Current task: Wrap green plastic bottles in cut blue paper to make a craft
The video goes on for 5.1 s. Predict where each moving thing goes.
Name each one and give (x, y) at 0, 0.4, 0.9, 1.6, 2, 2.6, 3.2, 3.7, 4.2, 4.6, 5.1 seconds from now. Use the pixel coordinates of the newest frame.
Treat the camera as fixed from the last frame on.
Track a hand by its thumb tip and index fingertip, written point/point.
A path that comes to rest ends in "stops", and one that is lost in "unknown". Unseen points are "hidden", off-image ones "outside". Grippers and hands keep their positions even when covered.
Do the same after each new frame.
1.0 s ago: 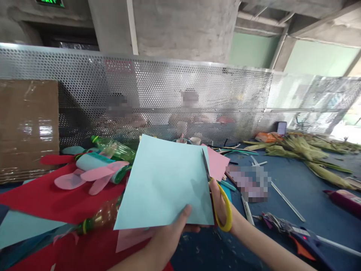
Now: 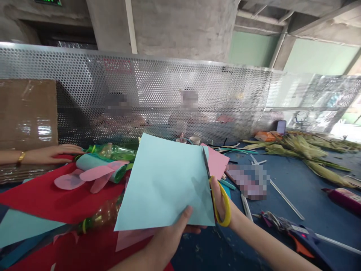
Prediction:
light blue paper sheet: (166, 184) (168, 185) (169, 185) (170, 185) (172, 183) (155, 155) (151, 149) (183, 178) (201, 179) (187, 200) (170, 221)
scissors with yellow and red handles: (214, 188) (215, 188) (215, 188) (215, 187) (216, 183) (209, 199) (215, 210) (222, 231) stops
green plastic bottle: (105, 215) (105, 215) (105, 215) (105, 215) (105, 215) (105, 215) (105, 215) (105, 215) (128, 203) (138, 181) (156, 189)
left hand: (194, 203)/(200, 209) (193, 203)/(199, 208) (195, 204)/(201, 210) (194, 204)/(197, 201) (196, 205)/(191, 193) (166, 175)/(169, 175) (155, 161)/(155, 153) (167, 188)/(171, 184) (139, 205)/(143, 186) (147, 166)/(149, 173) (166, 189)/(164, 177)
right hand: (208, 174)/(195, 184) (208, 174)/(197, 183) (207, 173)/(199, 184) (208, 173)/(198, 183) (211, 168)/(208, 189) (208, 196)/(214, 201) (212, 199)/(216, 195) (201, 181)/(200, 175) (208, 179)/(210, 171) (195, 201)/(195, 200) outside

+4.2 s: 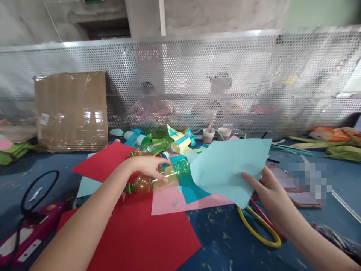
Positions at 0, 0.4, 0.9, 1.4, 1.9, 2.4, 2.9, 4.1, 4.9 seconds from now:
light blue paper sheet: (231, 169) (214, 186) (199, 200) (191, 206) (194, 213) (195, 214) (195, 214) (195, 214) (195, 208)
green plastic bottle: (160, 176) (171, 159) (187, 169) (193, 167) (191, 169) (194, 175) stops
left hand: (169, 181)/(171, 166) (177, 147)/(177, 155) (193, 172)/(190, 161) (193, 174)/(196, 161) (188, 170)/(186, 163) (187, 176)/(188, 167) (187, 173)/(184, 163) (189, 172)/(188, 165) (184, 187)/(189, 162)
right hand: (241, 169)/(242, 162) (222, 188)/(222, 188) (226, 249)/outside (217, 258)/(198, 220) (219, 243)/(212, 234) (224, 178)/(221, 168) (206, 166)/(206, 164) (208, 172)/(208, 169) (213, 187)/(208, 169)

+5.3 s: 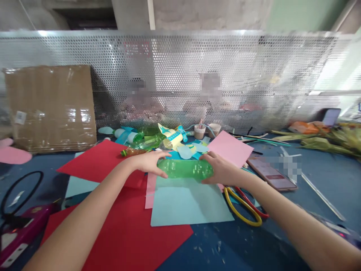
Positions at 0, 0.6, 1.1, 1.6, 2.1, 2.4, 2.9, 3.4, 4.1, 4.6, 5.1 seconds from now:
left hand: (168, 178)/(173, 156) (160, 176)/(165, 160) (157, 177)/(166, 163) (155, 177)/(166, 161) (158, 179)/(169, 157) (162, 178)/(168, 158) (163, 181)/(168, 163) (162, 179)/(170, 160) (171, 178)/(175, 160) (169, 178)/(175, 159) (161, 174)/(168, 158)

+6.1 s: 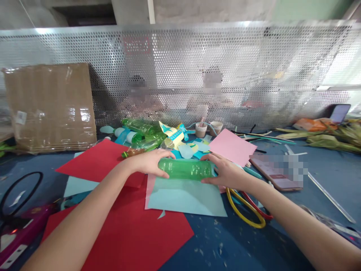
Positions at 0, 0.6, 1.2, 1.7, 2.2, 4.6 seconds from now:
light blue paper sheet: (186, 192) (189, 197) (188, 196) (188, 198) (189, 198) (168, 142)
scissors with yellow and red handles: (241, 201) (241, 201) (241, 201) (241, 201) (241, 201) (233, 172)
green plastic bottle: (184, 169) (179, 169) (167, 165) (169, 169) (167, 166) (142, 171)
left hand: (170, 179)/(176, 160) (175, 181)/(182, 156) (167, 169)/(175, 152) (168, 179)/(178, 155) (167, 168)/(172, 156) (177, 157)/(176, 151)
right hand: (203, 179)/(200, 162) (207, 156)/(203, 152) (204, 164)/(205, 164) (204, 165)/(203, 165) (206, 164)/(206, 163) (221, 180)/(226, 185)

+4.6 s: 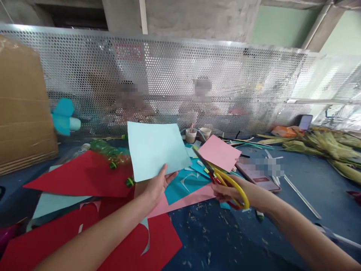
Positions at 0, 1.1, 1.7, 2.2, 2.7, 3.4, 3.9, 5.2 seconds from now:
light blue paper sheet: (158, 149) (155, 145) (157, 148) (157, 148) (157, 149) (161, 150) (162, 151) (166, 152)
scissors with yellow and red handles: (220, 178) hidden (214, 187) (213, 185) (213, 184) (213, 184) (215, 184) (216, 183)
left hand: (167, 164)/(166, 158) (166, 159)/(168, 154) (174, 161)/(180, 158) (174, 161)/(180, 160) (174, 161)/(177, 159) (176, 163)/(180, 162) (178, 164)/(182, 165) (182, 167)/(187, 170)

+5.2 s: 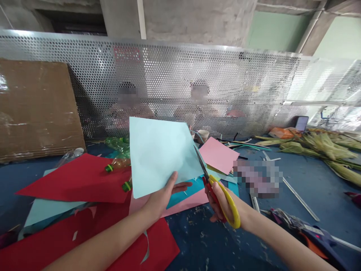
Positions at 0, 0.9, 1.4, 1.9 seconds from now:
left hand: (180, 171)/(185, 173) (180, 171)/(185, 170) (180, 173)/(187, 175) (183, 173)/(189, 180)

